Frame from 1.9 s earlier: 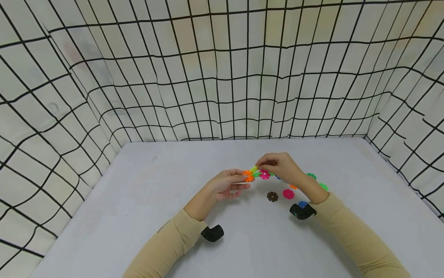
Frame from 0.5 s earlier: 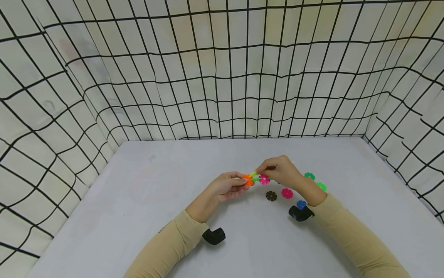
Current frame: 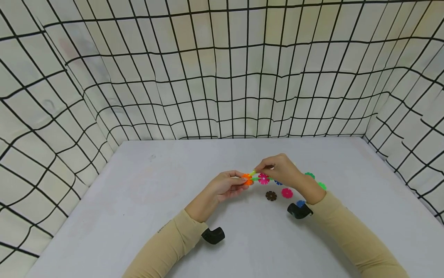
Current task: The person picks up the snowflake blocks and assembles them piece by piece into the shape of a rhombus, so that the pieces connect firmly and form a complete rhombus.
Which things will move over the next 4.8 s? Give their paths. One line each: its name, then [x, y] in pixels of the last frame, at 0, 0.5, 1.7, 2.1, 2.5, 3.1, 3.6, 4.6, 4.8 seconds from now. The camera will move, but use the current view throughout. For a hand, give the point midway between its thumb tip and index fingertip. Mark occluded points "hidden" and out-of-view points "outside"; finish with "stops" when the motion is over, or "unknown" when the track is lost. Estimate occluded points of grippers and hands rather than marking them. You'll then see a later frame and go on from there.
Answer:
multicolored snowflake block chain: [264, 179] [263, 179] [266, 179] [264, 175] [262, 171] [259, 165] [257, 162] [254, 159] [253, 159]
yellow snowflake block: [253, 173] [253, 173] [253, 171] [251, 169] [248, 165] [245, 163] [243, 163] [241, 165] [241, 167]
orange snowflake block: [293, 185] [293, 185] [293, 185] [293, 185] [293, 185] [293, 185] [293, 183] [275, 162] [272, 162]
left hand: [238, 178] [238, 179] [239, 176] [237, 175] [236, 172] [234, 170] [235, 170] stops
right hand: [248, 172] [248, 173] [248, 170] [267, 155] [286, 155] [271, 171] [284, 185] [268, 160] [264, 160]

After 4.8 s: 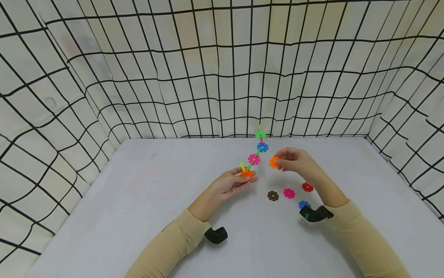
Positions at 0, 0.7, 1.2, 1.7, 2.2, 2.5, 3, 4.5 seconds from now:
multicolored snowflake block chain: [255, 159] [256, 160] [261, 161] [262, 165] [263, 166] [264, 169] [267, 173] [264, 177]
yellow snowflake block: [243, 167] [245, 169] [250, 168] [250, 169] [251, 171] [251, 172] [254, 175] [252, 179]
orange snowflake block: [275, 162] [270, 163] [261, 153] [252, 158] [251, 161] [251, 164] [254, 167] [252, 171]
left hand: [240, 171] [244, 172] [248, 170] [247, 172] [247, 173] [247, 174] [249, 176] [246, 179]
right hand: [267, 160] [263, 160] [251, 149] [239, 154] [238, 158] [238, 161] [241, 164] [240, 167]

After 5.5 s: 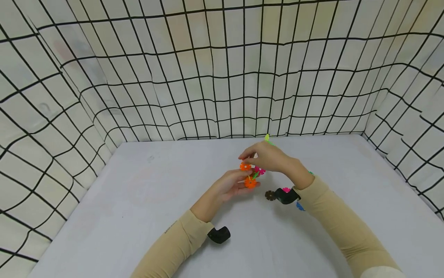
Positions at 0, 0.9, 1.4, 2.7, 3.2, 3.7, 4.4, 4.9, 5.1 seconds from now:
multicolored snowflake block chain: [259, 171] [249, 164] [248, 163] [255, 174] [254, 175] [254, 177] [254, 179] stops
yellow snowflake block: [249, 177] [239, 171] [236, 169] [240, 172] [240, 173] [240, 174] [240, 174] stops
orange snowflake block: [246, 166] [235, 162] [234, 161] [242, 164] [243, 165] [244, 165] [246, 167] stops
dark green snowflake block: hidden [309, 175] [308, 173] [263, 149] [252, 154] [248, 156] [248, 159] stops
left hand: [245, 170] [235, 162] [227, 161] [235, 162] [238, 165] [238, 166] stops
right hand: [234, 161] [283, 158] [298, 174] [255, 148] [243, 152] [240, 154] [242, 157] stops

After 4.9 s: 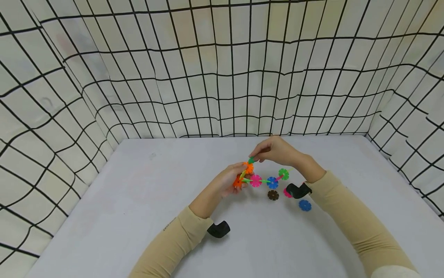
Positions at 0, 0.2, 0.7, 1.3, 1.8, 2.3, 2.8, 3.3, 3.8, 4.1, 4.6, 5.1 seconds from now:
multicolored snowflake block chain: [256, 181] [256, 181] [255, 183] [258, 180] [258, 176] [256, 177] [255, 171] stops
orange snowflake block: [248, 168] [248, 170] [249, 173] [249, 169] [248, 166] [246, 171] [243, 167] [241, 165] [240, 164] [240, 164] stops
dark green snowflake block: [251, 161] [251, 162] [251, 164] [251, 161] [248, 162] [244, 165] [244, 160] stops
red snowflake block: [308, 185] [308, 185] [308, 185] [308, 185] [308, 185] [308, 185] [308, 185] [308, 185] [307, 185] [308, 184] [307, 182] [300, 163]
left hand: [242, 167] [241, 168] [242, 170] [242, 168] [244, 169] [244, 170] [242, 162] [241, 158] stops
right hand: [244, 158] [243, 159] [244, 161] [243, 158] [240, 158] [237, 162] [253, 156] [284, 173] [296, 185] [297, 185] [295, 183] [290, 161]

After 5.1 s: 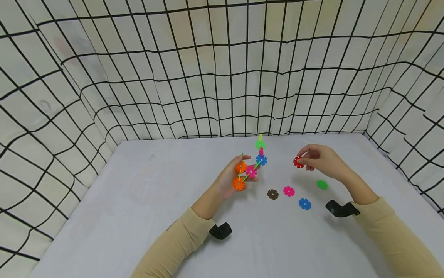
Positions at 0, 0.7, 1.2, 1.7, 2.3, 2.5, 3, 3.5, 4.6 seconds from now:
red snowflake block: [298, 161] [265, 148] [251, 149] [248, 151] [248, 152] [247, 154] [248, 154] [247, 153] [239, 155]
right hand: [289, 160] [257, 144] [243, 145] [240, 147] [238, 148] [237, 149] [237, 151] [246, 144] [264, 191]

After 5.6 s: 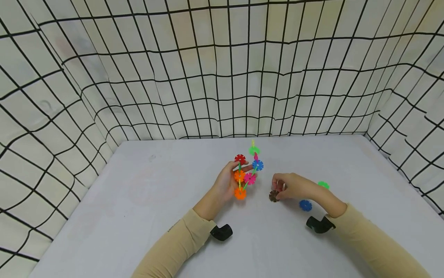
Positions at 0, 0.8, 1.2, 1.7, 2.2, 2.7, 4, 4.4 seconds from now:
multicolored snowflake block chain: [250, 178] [253, 181] [253, 183] [255, 185] stops
yellow snowflake block: [240, 185] [242, 188] [243, 189] [243, 190] stops
orange snowflake block: [239, 176] [241, 178] [242, 179] [243, 181] stops
dark green snowflake block: [240, 168] [242, 170] [244, 171] [245, 172] stops
red snowflake block: [240, 159] [243, 161] [244, 162] [247, 164] stops
brown snowflake block: [274, 196] [271, 166] [261, 156] [255, 157] [254, 159] [255, 161] [252, 161] [251, 160]
left hand: [235, 162] [239, 164] [239, 163] [241, 164] [243, 164] [243, 166] [244, 163] [244, 162]
right hand: [266, 193] [264, 166] [255, 155] [248, 157] [248, 159] [247, 161] [258, 164] [269, 172]

